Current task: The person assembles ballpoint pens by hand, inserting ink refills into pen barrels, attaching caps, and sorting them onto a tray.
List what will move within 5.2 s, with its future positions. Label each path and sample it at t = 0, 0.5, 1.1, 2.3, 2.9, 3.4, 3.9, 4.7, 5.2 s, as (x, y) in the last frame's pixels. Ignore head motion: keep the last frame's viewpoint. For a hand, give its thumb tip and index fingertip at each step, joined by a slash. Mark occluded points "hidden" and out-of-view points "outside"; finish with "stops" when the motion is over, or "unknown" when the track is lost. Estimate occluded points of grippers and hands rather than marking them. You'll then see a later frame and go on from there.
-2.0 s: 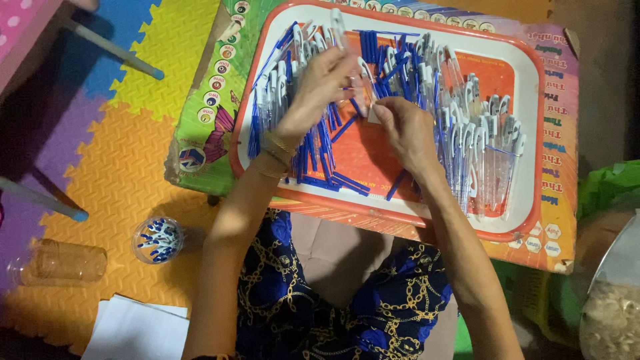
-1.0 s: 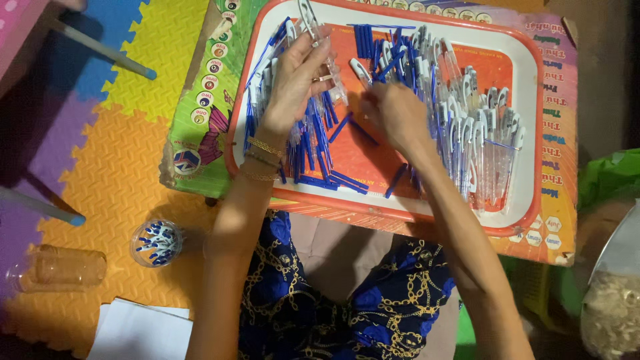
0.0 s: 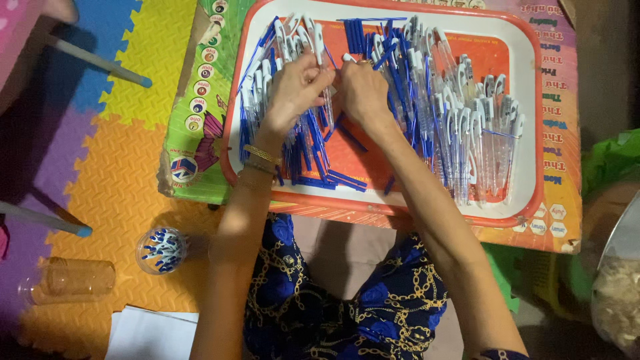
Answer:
clear pen barrel with white clip: (324, 70) (339, 99) (364, 104) (364, 104) (364, 104) (364, 104) (364, 92) (357, 83) (364, 76)
thin blue ink refill: hidden hidden (436, 66) (422, 80) (416, 82) (408, 95) (351, 51) (320, 16) (362, 52)
left hand: (333, 73)/(330, 63) (340, 99)/(340, 96) (319, 114)/(319, 114) (355, 106)/(366, 102) (357, 109)/(367, 103) (370, 116)/(377, 117) (356, 90)/(355, 93) (332, 32)/(333, 33) (365, 70)/(364, 37)
right hand: (338, 76)/(348, 71) (388, 96)/(393, 93) (408, 83)/(397, 85) (383, 94)/(387, 86) (383, 95)/(388, 87) (409, 81)/(379, 100) (364, 116)/(379, 125) (372, 118)/(369, 112) (371, 114)/(368, 106)

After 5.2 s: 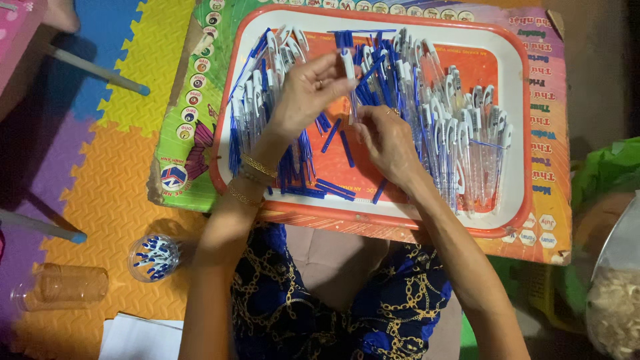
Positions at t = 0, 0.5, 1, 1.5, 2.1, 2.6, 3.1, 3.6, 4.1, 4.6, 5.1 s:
clear pen barrel with white clip: (352, 88) (334, 80) (341, 85) (358, 114) (357, 118) (355, 117) (353, 123) (361, 120) stops
short blue plastic pen tube: (347, 149) (350, 153) (381, 117) (426, 66) (422, 65) (415, 67) (410, 71) (393, 72) stops
left hand: (352, 83)/(351, 51) (337, 70)/(340, 53) (342, 82)/(351, 53) (362, 106)/(377, 88) (362, 109)/(380, 96) (363, 110)/(380, 104) (363, 113)/(379, 111) (361, 117)/(382, 104) (363, 115)/(382, 104) (362, 116)/(379, 106) (360, 116)/(376, 110)
right hand: (360, 125)/(357, 117) (335, 143)/(345, 128) (377, 121)/(381, 124) (437, 57)/(448, 44) (428, 56)/(441, 44) (423, 53)/(429, 51) (417, 55)/(424, 51) (399, 55)/(409, 49) (397, 62)/(402, 49) (402, 62)/(412, 49) (392, 57)/(400, 57)

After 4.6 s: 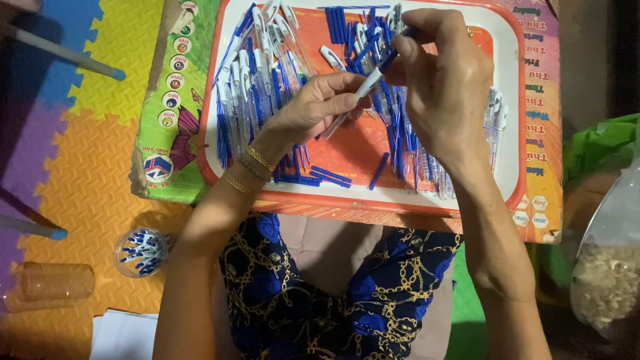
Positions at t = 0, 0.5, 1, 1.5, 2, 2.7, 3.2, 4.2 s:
clear pen barrel with white clip: (353, 103) (353, 105) (356, 100) (349, 98) (343, 91) (66, 267) (138, 248) hidden
short blue plastic pen tube: (395, 49) (392, 51) (392, 48) (372, 53) hidden hidden hidden hidden
left hand: (357, 99)/(374, 88) (355, 99)/(371, 93) (356, 96)/(372, 87) (354, 91)/(367, 82) (351, 77)/(374, 67) (45, 275)/(49, 267) (148, 247)/(144, 241) (346, 106)/(345, 113)
right hand: (402, 38)/(413, 24) (391, 33)/(399, 33) (398, 33)/(401, 23) (380, 51)/(374, 49) (393, 58)/(405, 18) (407, 128)/(407, 123) (380, 155)/(392, 135) (341, 127)/(341, 119)

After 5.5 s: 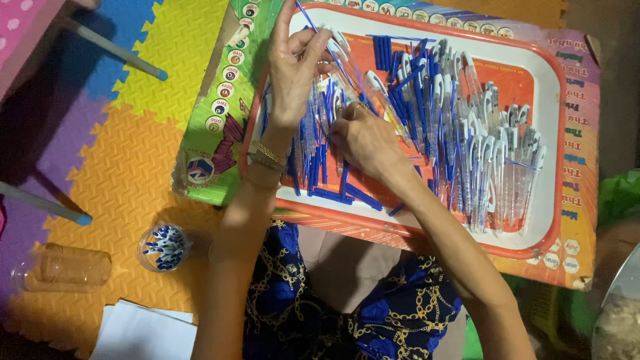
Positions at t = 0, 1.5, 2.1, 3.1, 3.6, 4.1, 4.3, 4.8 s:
thin blue ink refill: (328, 48) (332, 53) (333, 52) (342, 60) (344, 63) stops
left hand: (326, 33)/outside (330, 41)/(307, 4) (334, 41)/(306, 3) (339, 46)/(316, 8) (345, 48)/(321, 8) (339, 46)/(314, 8) (340, 46)/(318, 9) (350, 52)/(329, 14)
right hand: (328, 136)/(332, 134) (355, 132)/(350, 130) (351, 134)/(356, 132) (371, 114)/(372, 119) stops

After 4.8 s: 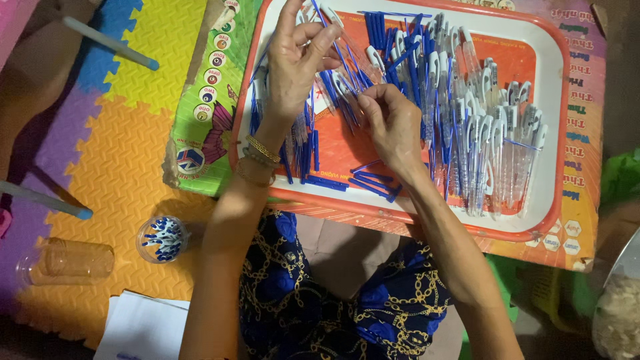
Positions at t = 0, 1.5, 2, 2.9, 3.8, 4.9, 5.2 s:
thin blue ink refill: (334, 44) (383, 49) (411, 68) (427, 69) (537, 28) (422, 84) hidden
clear pen barrel with white clip: hidden hidden hidden (310, 41) (384, 80) (411, 95) (402, 78)
left hand: (335, 31)/outside (392, 51)/(395, 24) (414, 85)/(425, 82) (307, 49)/(308, 28) (380, 87)/(402, 58) (412, 102)/(431, 77) (400, 91)/(416, 58)
right hand: (364, 97)/(364, 104) (403, 107)/(400, 104) (397, 109)/(398, 105) (401, 109)/(402, 115) (467, 63)/(475, 67) (463, 83)/(459, 87) (385, 182)/(378, 172)

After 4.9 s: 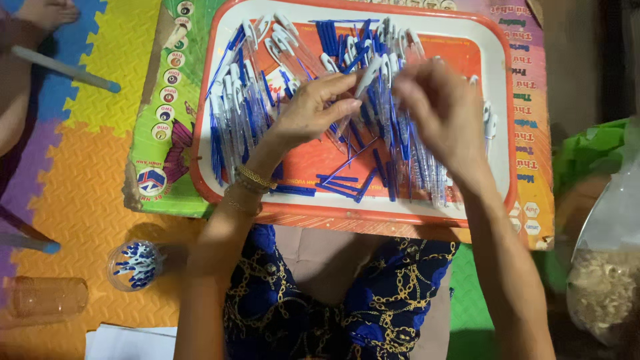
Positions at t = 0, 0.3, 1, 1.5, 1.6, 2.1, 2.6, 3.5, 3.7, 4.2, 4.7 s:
clear pen barrel with white clip: (358, 96) (347, 81) (344, 82) (346, 89) (347, 89) (361, 105) (366, 110) (365, 115) stops
short blue plastic pen tube: hidden hidden (383, 152) (390, 143) (395, 140) (427, 111) (447, 57) (443, 52) (442, 52) (440, 56) (432, 66)
left hand: (359, 103)/(374, 77) (347, 93)/(358, 61) (346, 98)/(354, 65) (347, 103)/(355, 68) (347, 104)/(356, 71) (356, 124)/(367, 87) (361, 125)/(374, 97) stops
right hand: (399, 81)/(397, 85) (346, 183)/(339, 174) (389, 155)/(387, 173) (393, 154)/(388, 145) (400, 147)/(393, 142) (447, 107)/(441, 102) (474, 35)/(468, 55) (459, 29)/(452, 47) (458, 29)/(449, 47) (452, 34)/(448, 50) (438, 46)/(436, 60)

